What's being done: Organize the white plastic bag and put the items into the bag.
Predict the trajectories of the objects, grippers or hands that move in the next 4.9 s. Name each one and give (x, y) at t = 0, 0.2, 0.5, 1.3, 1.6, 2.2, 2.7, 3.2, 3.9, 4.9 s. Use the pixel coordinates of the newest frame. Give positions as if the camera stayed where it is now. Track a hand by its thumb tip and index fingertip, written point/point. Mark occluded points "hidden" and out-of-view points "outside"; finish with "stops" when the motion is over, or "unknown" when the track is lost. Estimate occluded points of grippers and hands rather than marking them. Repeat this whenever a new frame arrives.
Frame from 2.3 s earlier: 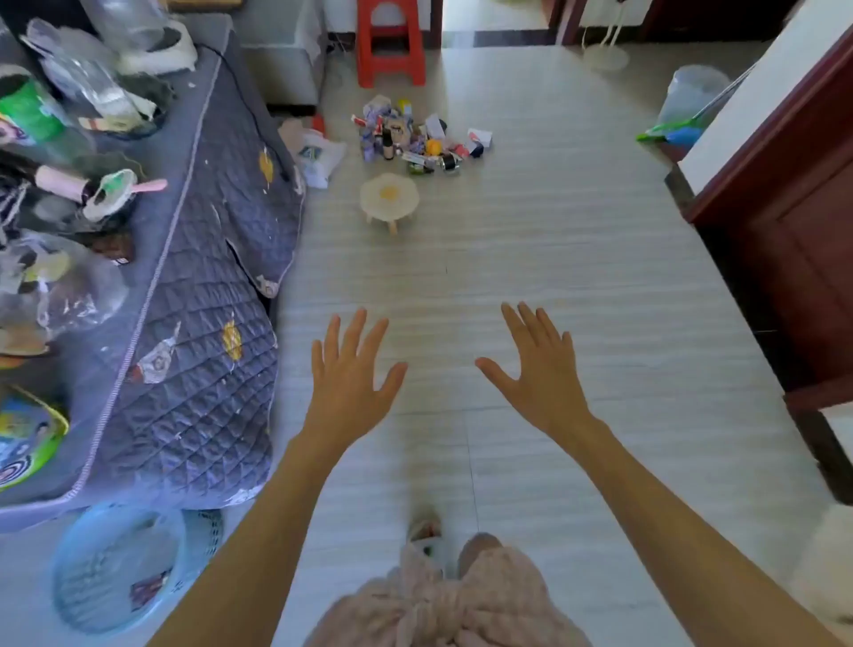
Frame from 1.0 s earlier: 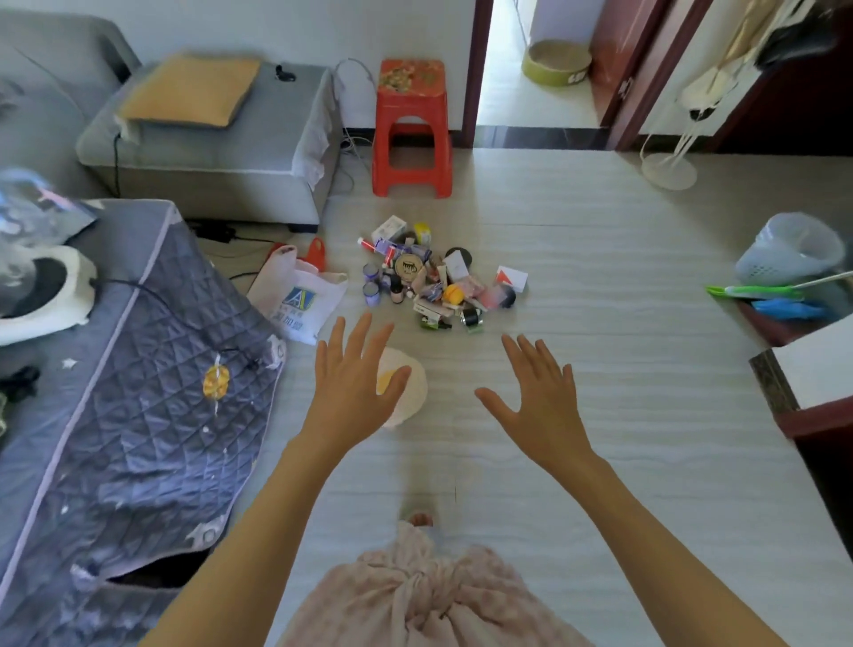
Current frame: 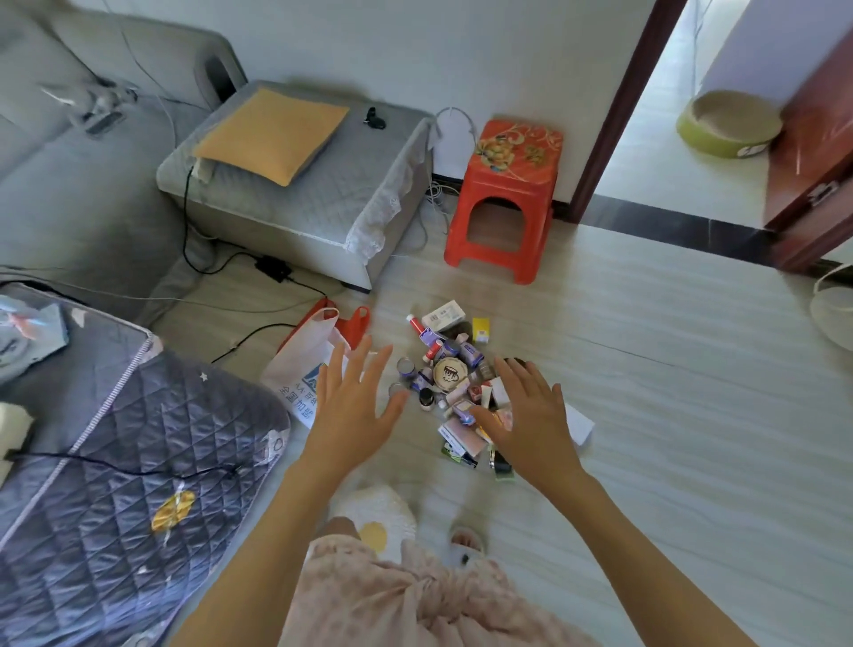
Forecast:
white plastic bag with blue logo: (301, 376) (301, 376) (301, 376) (301, 376) (301, 376) (331, 368) (383, 388) (400, 389) (392, 393) (389, 394)
left hand: (405, 390)/(388, 344) (393, 350)/(385, 308) (339, 284)/(336, 254) (356, 373)/(359, 353) (358, 395)/(361, 375) (364, 368)/(362, 367) (390, 334)/(394, 339) (394, 349)/(396, 341) (401, 345)/(406, 341) (399, 358)/(403, 353)
right hand: (475, 405)/(497, 355) (436, 354)/(460, 314) (370, 282)/(402, 262) (376, 344)/(380, 325) (386, 365)/(388, 347) (385, 363)/(386, 367) (391, 347)/(388, 345) (415, 350)/(412, 350) (399, 352)/(410, 346) (423, 342)/(420, 343)

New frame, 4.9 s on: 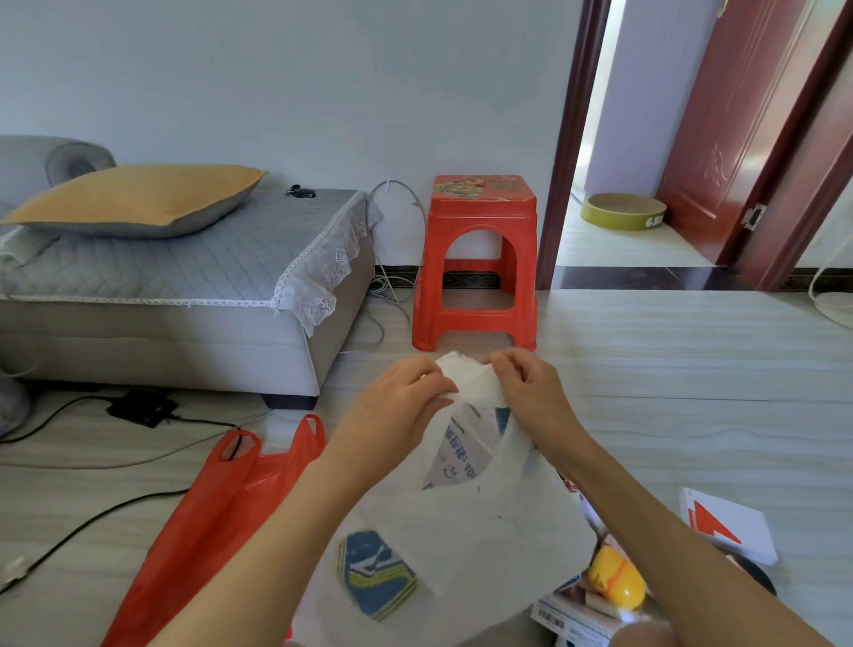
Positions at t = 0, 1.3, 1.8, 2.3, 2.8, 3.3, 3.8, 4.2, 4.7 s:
white plastic bag with blue logo: (446, 514) (444, 505) (451, 510) (453, 512) (429, 514) (450, 523) (479, 514) (452, 495) (479, 508)
left hand: (453, 394)/(452, 390) (388, 393)/(402, 380) (423, 408)/(430, 389) (371, 364)/(381, 381) (444, 405)/(412, 340) (420, 384)/(426, 376) (398, 385)/(402, 383) (418, 370)/(428, 391) (386, 389)/(394, 364)
right hand: (492, 351)/(481, 363) (460, 374)/(464, 392) (489, 357)/(483, 376) (449, 372)/(453, 368) (464, 374)/(461, 385) (465, 381)/(462, 351) (523, 374)/(511, 385) (436, 407)/(439, 371) (531, 357)/(527, 372)

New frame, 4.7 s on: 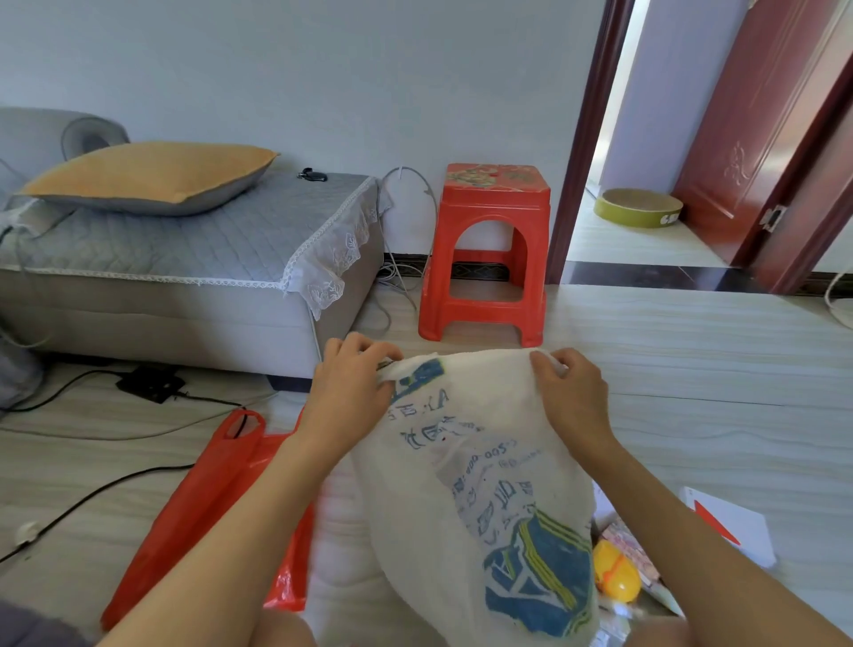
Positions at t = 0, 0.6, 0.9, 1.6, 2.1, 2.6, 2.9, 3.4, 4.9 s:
white plastic bag with blue logo: (480, 494) (422, 494) (446, 494) (488, 475) (443, 496) (484, 498) (500, 501) (463, 479) (460, 506)
left hand: (392, 372)/(401, 348) (417, 362)/(435, 374) (445, 363)/(426, 356) (396, 357)/(414, 357) (422, 366)/(439, 366) (447, 393)/(446, 337) (431, 365)/(441, 376) (325, 364)/(328, 360) (455, 389)/(431, 323)
right hand: (539, 347)/(534, 361) (454, 371)/(451, 376) (507, 351)/(502, 375) (554, 363)/(551, 387) (452, 387)/(459, 408) (506, 360)/(499, 379) (526, 360)/(525, 382) (476, 405)/(467, 376) (510, 396)/(503, 398)

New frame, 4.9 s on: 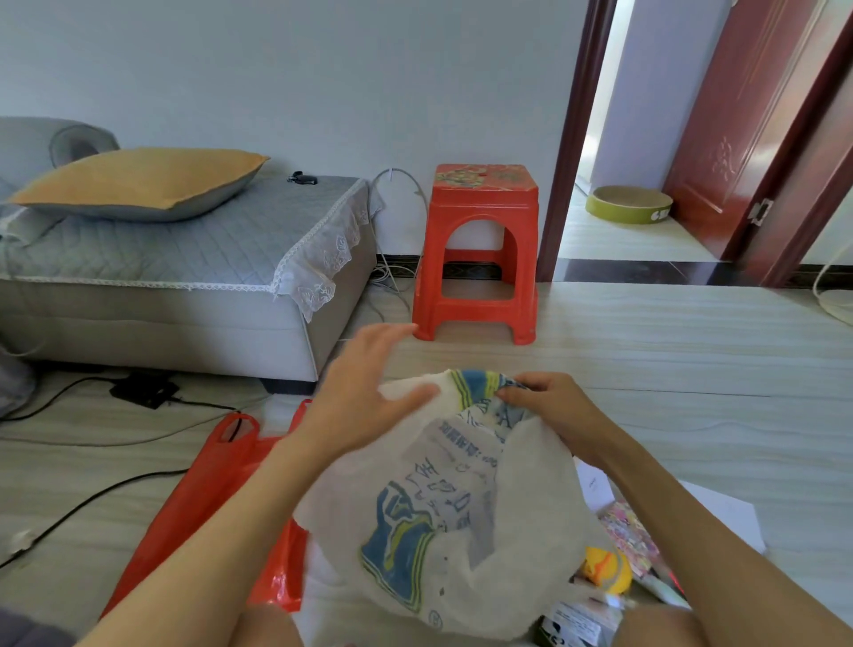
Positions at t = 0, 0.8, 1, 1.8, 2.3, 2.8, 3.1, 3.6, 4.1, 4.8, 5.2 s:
white plastic bag with blue logo: (446, 500) (466, 497) (470, 489) (328, 457) (313, 427) (329, 426) (331, 418) (327, 421) (341, 429) stops
blue and white drink can: (404, 555) (404, 555) (404, 555) (404, 555) (404, 555) (404, 555) (404, 555) (404, 555) (404, 555) (404, 555) (391, 541)
left hand: (438, 385)/(415, 322) (429, 409)/(430, 388) (426, 382)/(428, 362) (261, 379)/(262, 361) (349, 456)/(343, 442) (351, 485)/(349, 474) (296, 462)/(299, 432) (298, 440)/(305, 403) (306, 452)/(303, 413) (400, 596)/(400, 529) (391, 550)/(388, 504)
right hand: (494, 391)/(487, 393) (544, 361)/(538, 379) (540, 338)/(535, 367) (363, 360)/(365, 360) (337, 367)/(337, 373) (353, 357)/(358, 367) (371, 353)/(372, 353) (359, 487)/(347, 460) (380, 455)/(379, 450) (400, 499)/(396, 457) (395, 490)/(402, 461)

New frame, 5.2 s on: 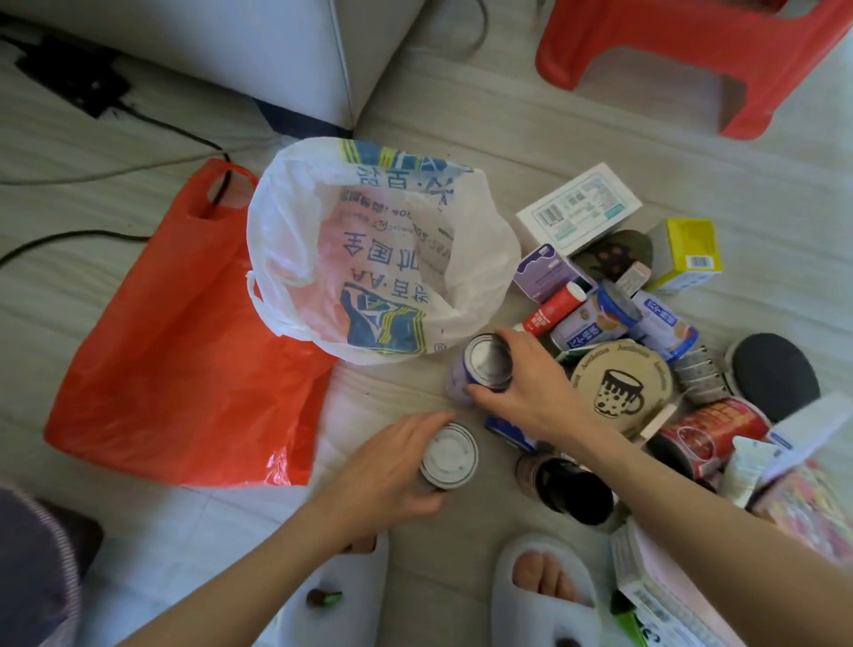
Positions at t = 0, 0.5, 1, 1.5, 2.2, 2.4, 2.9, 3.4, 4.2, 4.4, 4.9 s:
blue and white drink can: (446, 458) (381, 261) (410, 286) stops
blue and white drink can: (482, 367) (448, 251) (455, 280) stops
blue and white drink can: (512, 434) (512, 434) (512, 434) (512, 434) (542, 398) (537, 397) (435, 364) (346, 245) (360, 279) (360, 291) (360, 291)
black pen: (545, 409) (545, 409) (545, 409) (545, 409) (520, 396) (522, 390) (400, 328) (341, 209) (364, 262) (361, 272) (361, 272)
round cork coaster with cup print: (621, 391) (621, 391) (621, 391) (610, 391) (601, 394) (600, 396) (521, 344) (414, 229) (423, 237) stops
left hand: (448, 491)/(453, 410) (391, 291)/(371, 230) (411, 315)/(393, 258) (522, 448)/(484, 397) (532, 426)/(509, 353) (523, 427)/(506, 358) (433, 370)/(422, 351) (355, 262)/(313, 229) (365, 314)/(348, 272) (370, 336)/(357, 290) (554, 537)/(575, 457)
right hand: (467, 383)/(485, 332) (427, 268)/(467, 219) (450, 296)/(473, 238) (589, 420)/(612, 376) (597, 384)/(615, 331) (596, 383)/(606, 343) (533, 319)/(532, 325) (439, 233)/(436, 231) (450, 318)/(452, 265) (471, 333)/(472, 286) (597, 474)/(604, 444)

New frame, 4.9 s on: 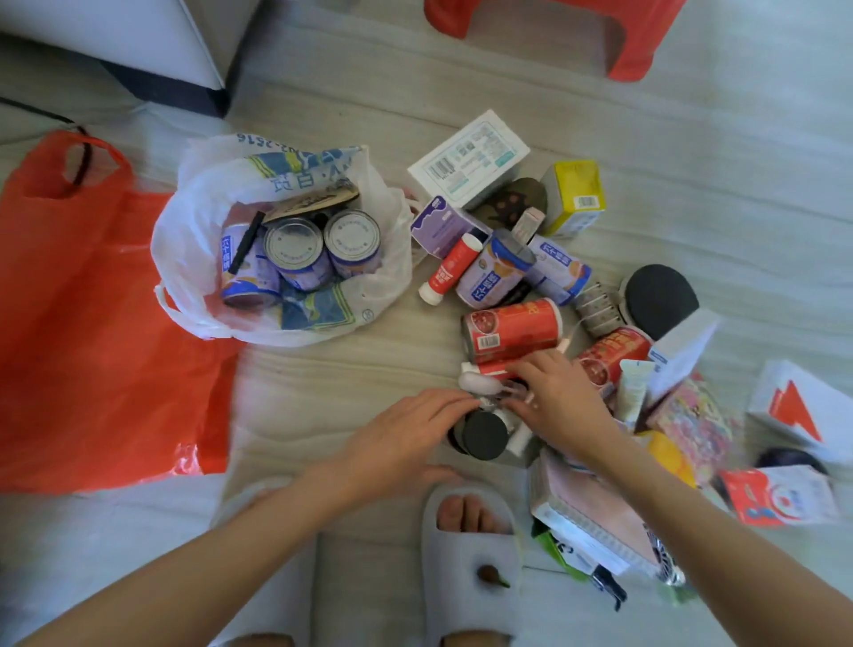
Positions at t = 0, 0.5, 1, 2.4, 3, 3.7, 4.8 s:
dark bottle with black cap: (477, 432) (404, 390) (187, 172) (240, 195) (240, 195) (240, 195) hidden
small white tube: (481, 384) (481, 356) (333, 191) (298, 195) (298, 195) (298, 195) hidden
small purple carton: (444, 228) (444, 228) (444, 228) (444, 228) (466, 229) (216, 209) (258, 181)
blue and white drink can: (496, 269) (496, 269) (496, 269) (495, 269) (496, 269) (365, 217) (310, 202)
left hand: (462, 477)/(477, 401) (421, 397)/(399, 357) (205, 185)/(156, 143) (409, 269)/(416, 211) (457, 230)/(459, 205) (189, 200)/(162, 168) (259, 183)/(255, 173)
right hand: (506, 414)/(511, 386) (470, 363)/(483, 347) (338, 189)/(340, 188) (490, 267)/(517, 263) (482, 261)/(516, 247) (353, 203)/(386, 180) (323, 163)/(345, 169)

